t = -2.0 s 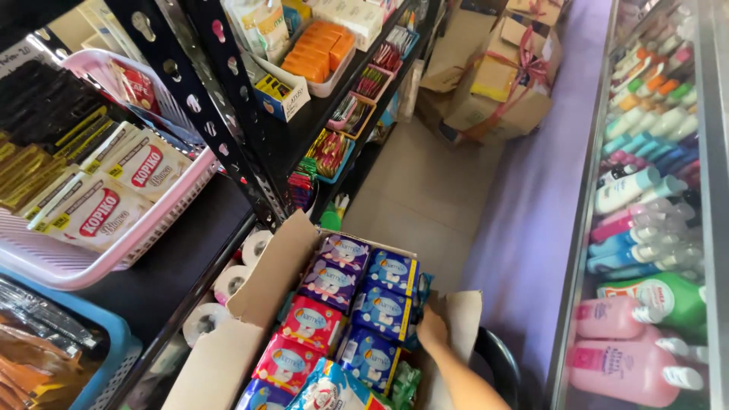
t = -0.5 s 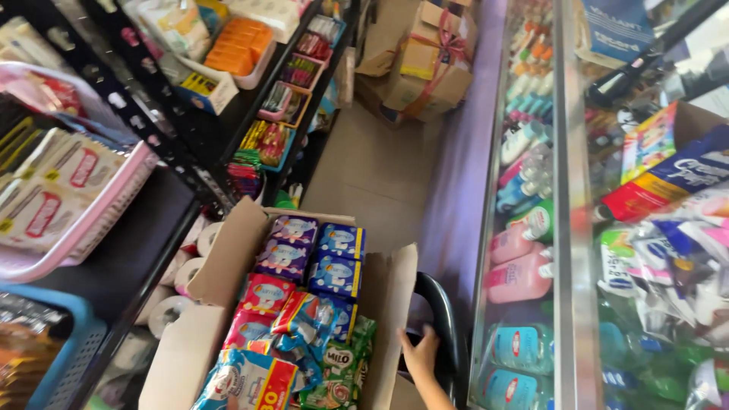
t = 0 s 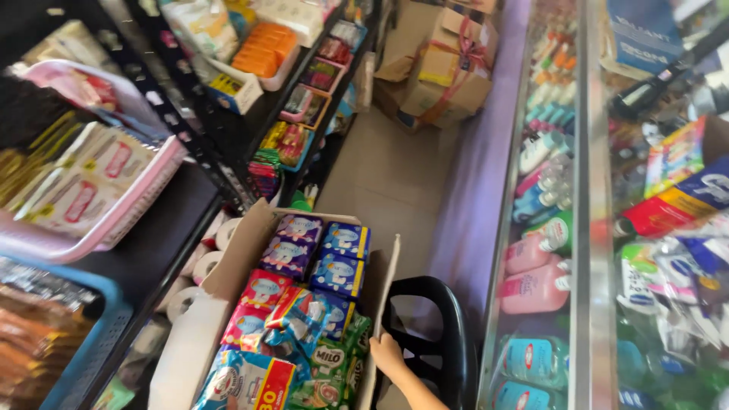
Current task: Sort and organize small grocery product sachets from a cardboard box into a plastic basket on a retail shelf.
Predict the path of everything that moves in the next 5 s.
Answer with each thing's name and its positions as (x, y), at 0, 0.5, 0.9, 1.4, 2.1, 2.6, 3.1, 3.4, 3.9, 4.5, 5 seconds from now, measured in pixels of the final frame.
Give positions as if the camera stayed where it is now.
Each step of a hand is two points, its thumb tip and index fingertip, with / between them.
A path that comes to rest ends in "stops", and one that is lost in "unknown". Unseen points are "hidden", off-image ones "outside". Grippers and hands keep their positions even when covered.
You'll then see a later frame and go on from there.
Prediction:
open cardboard box: (285, 322) (277, 341) (179, 389) stops
blue Bear Brand P30 pouch: (248, 382) (245, 392) (242, 402) (213, 400) outside (202, 409) outside hidden hidden hidden hidden
blue Bear Brand SAVE pouch: (285, 344) (285, 344) (296, 331) (312, 334) (304, 322) (310, 321) (314, 295) (139, 219) hidden outside outside
right hand: (372, 337)/(376, 334) (392, 334)/(401, 324) (310, 338)/(326, 306) (300, 323)/(300, 317) (289, 350)/(289, 321) (304, 334)/(333, 316) (298, 313)/(293, 284) (154, 270)/(162, 165) unknown

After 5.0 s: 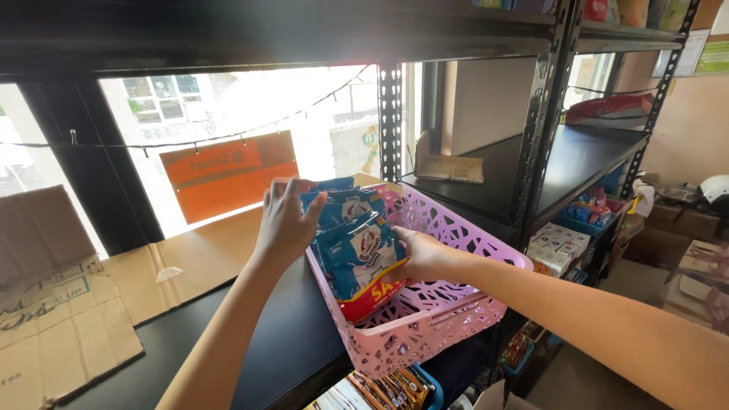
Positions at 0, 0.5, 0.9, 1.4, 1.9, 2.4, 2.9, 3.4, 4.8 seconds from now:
blue Bear Brand SAVE pouch: (364, 264) (365, 271) (360, 264) (359, 256) (353, 217) stops
left hand: (327, 200)/(317, 193) (385, 221)/(377, 213) (407, 245)/(395, 236) (385, 318)/(380, 302) outside outside outside outside outside
right hand: (386, 283)/(382, 236) (378, 289)/(381, 252) (381, 288)/(386, 269) (392, 293)/(412, 291) (544, 403)/(531, 402) outside outside outside outside

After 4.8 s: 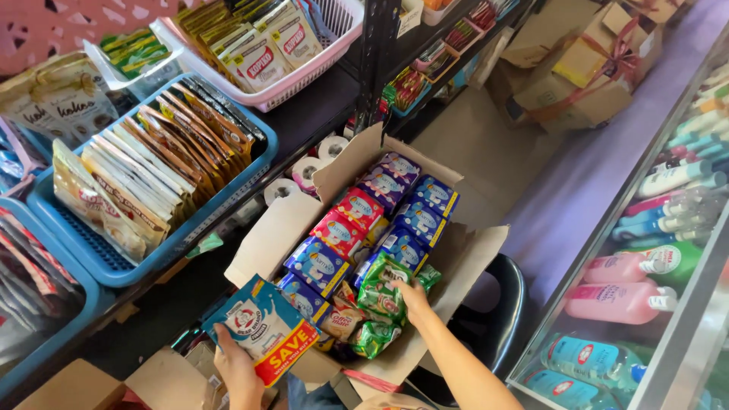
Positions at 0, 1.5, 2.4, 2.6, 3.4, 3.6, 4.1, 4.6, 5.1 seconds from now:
blue Bear Brand SAVE pouch: (262, 330) (252, 222) outside outside hidden hidden hidden hidden hidden
green Milo pouch: (385, 287) (436, 156) outside outside outside outside outside outside outside
left hand: (220, 326)/(241, 317) (174, 187)/(188, 166) outside outside unknown
right hand: (389, 284)/(393, 281) (466, 161)/(469, 140) unknown

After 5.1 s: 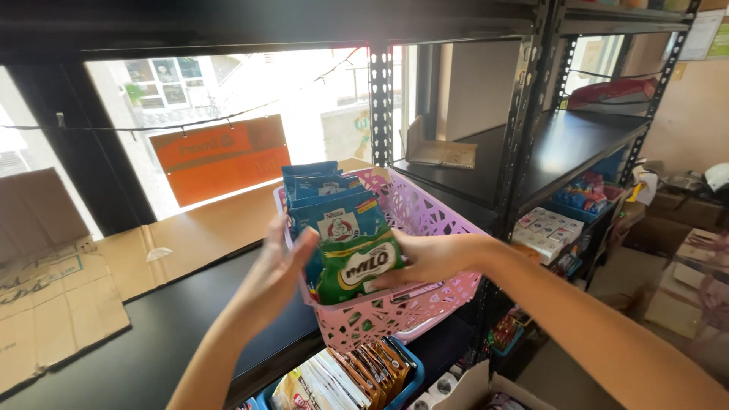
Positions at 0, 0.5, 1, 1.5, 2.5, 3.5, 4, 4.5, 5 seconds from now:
green Milo pouch: (361, 268) (345, 261) (326, 253) stops
green Milo pouch: hidden hidden hidden outside outside outside outside outside (321, 233)
green Milo pouch: hidden hidden outside outside outside outside outside (562, 402) (512, 146)
left hand: (314, 238)/(287, 208) (335, 253)/(304, 211) outside outside outside outside outside outside/(465, 379) (305, 241)/(303, 227)
right hand: (381, 281)/(369, 235) (361, 282)/(342, 246) (562, 375)/(535, 341) outside outside outside outside outside/(530, 378) (523, 148)/(513, 140)

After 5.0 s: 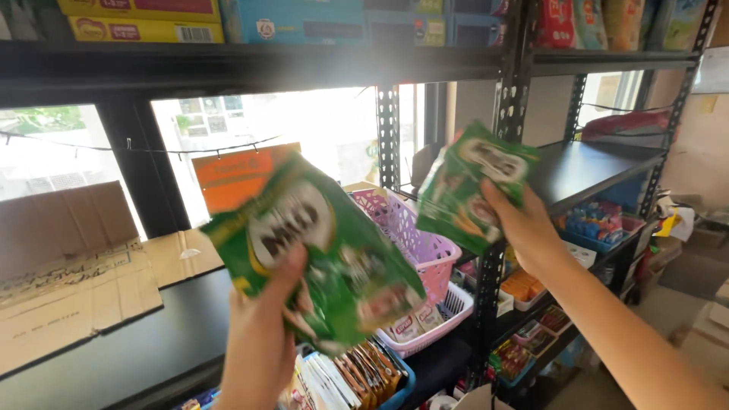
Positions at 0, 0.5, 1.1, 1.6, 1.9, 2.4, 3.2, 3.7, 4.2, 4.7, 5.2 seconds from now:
green Milo pouch: (317, 256) (326, 160) (334, 175) (353, 153) (350, 162) (360, 200) (357, 206) (359, 203) (384, 210) stops
green Milo pouch: (476, 188) (384, 172) hidden hidden hidden hidden (339, 176) (339, 176) hidden hidden hidden
left hand: (303, 261)/(304, 252) (316, 149)/(321, 152) (330, 166)/(332, 170) (352, 137)/(350, 143) (352, 138)/(350, 144) (356, 222)/(323, 196) (351, 225)/(328, 205) (354, 222)/(329, 200) (462, 367)/(464, 326) outside outside
right hand: (488, 189)/(484, 182) (383, 185)/(383, 172) (362, 196)/(363, 182) (356, 189)/(343, 176) (380, 154)/(370, 150) (373, 209)/(366, 187) (359, 233)/(358, 229) (382, 240)/(359, 236) (538, 310)/(519, 300) outside outside

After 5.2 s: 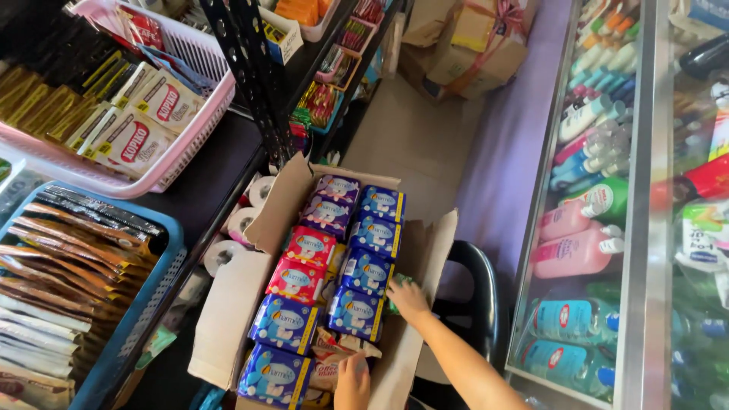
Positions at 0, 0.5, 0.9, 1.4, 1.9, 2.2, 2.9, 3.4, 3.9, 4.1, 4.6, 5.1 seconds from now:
green Milo pouch: (396, 294) (381, 345) (301, 366) (246, 385) (216, 399) (206, 393) hidden outside outside outside outside outside
Coffee-mate sachet: (336, 359) (336, 359) (337, 350) (338, 341) (339, 335) (347, 305) (314, 152) hidden hidden hidden outside outside
left hand: (365, 368)/(362, 352) (396, 348)/(359, 306) (340, 340)/(322, 317) (291, 362)/(278, 340) (237, 375)/(260, 352) (247, 371)/(254, 352) unknown
right hand: (399, 295)/(392, 290) (398, 324)/(395, 321) (334, 319)/(326, 283) (285, 307)/(287, 315) (358, 328)/(358, 321) (348, 296)/(345, 290) (333, 133)/(310, 127) unknown

